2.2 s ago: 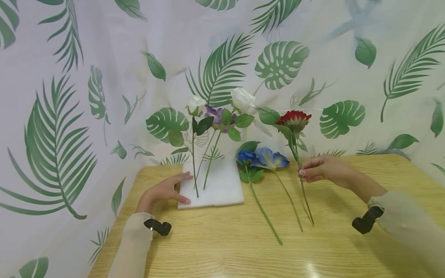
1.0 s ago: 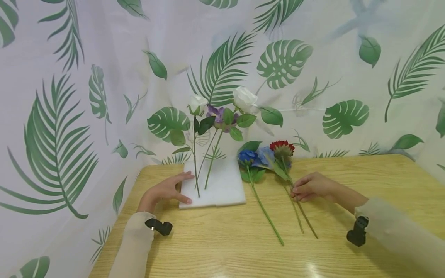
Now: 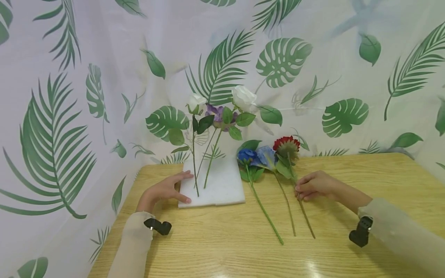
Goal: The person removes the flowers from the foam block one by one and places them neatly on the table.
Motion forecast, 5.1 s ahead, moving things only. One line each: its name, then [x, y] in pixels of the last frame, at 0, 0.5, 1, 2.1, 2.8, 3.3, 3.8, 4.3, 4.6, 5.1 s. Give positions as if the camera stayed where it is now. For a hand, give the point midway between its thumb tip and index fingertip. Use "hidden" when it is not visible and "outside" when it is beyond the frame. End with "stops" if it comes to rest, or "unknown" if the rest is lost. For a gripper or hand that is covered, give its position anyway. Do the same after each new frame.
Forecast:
right hand: [295, 184] [297, 186] [297, 187] [298, 187] [297, 187] [298, 185] [294, 178] [273, 166] [256, 160] [233, 158]

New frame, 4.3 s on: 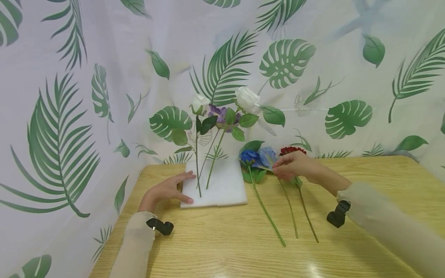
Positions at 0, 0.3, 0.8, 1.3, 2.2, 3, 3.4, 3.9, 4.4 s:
right hand: [276, 167] [259, 161] [236, 159] [228, 153] [224, 152] [221, 152] [221, 153] [221, 152] [225, 150]

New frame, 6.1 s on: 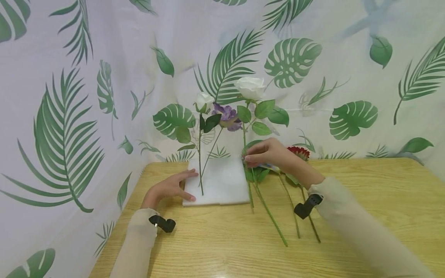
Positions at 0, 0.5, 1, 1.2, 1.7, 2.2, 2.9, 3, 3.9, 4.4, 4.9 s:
large white rose: [245, 131] [269, 131] [294, 134] [303, 136] [317, 148] [323, 159] [325, 172] [326, 173] [325, 190] [324, 193] [324, 194]
right hand: [250, 156] [273, 156] [297, 157] [306, 159] [321, 167] [326, 176] [328, 183] [329, 185] [327, 194] stops

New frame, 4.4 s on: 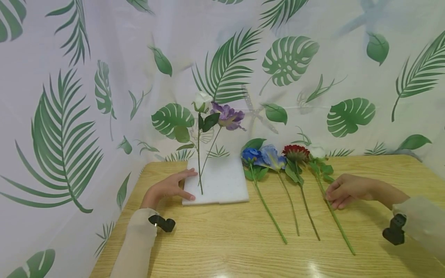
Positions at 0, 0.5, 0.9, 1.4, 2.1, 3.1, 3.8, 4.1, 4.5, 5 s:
right hand: [325, 194] [324, 194] [324, 192] [324, 190] [298, 165] [231, 156] [212, 158] [210, 158] [208, 159] [206, 164]

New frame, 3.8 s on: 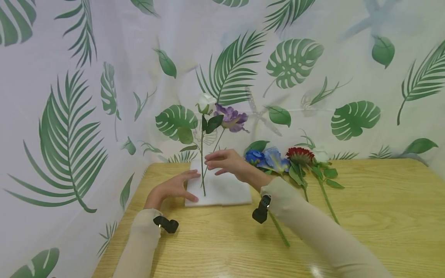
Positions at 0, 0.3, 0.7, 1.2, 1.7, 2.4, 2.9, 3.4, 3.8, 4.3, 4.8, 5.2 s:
small white rose with dark leaves: [202, 138] [202, 138] [201, 138] [201, 138] [201, 139] [205, 138] [208, 139] [220, 142] [235, 141] [260, 138] [292, 134] [321, 138]
right hand: [215, 159] [213, 160] [211, 161] [209, 166] [209, 166] [211, 163] [216, 164] [230, 167] [244, 165] [266, 163] [294, 158] [321, 160]

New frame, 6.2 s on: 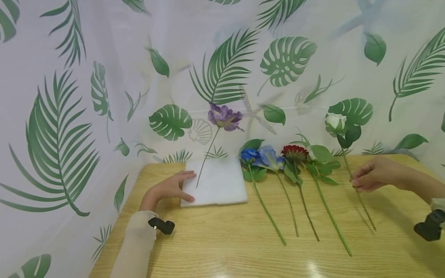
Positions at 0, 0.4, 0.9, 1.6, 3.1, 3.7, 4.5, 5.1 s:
small white rose with dark leaves: [347, 163] [352, 171] [353, 178] [355, 184] [351, 191] stops
right hand: [348, 178] [353, 183] [355, 189] [357, 191] [354, 195] [352, 189] [293, 162] [239, 156]

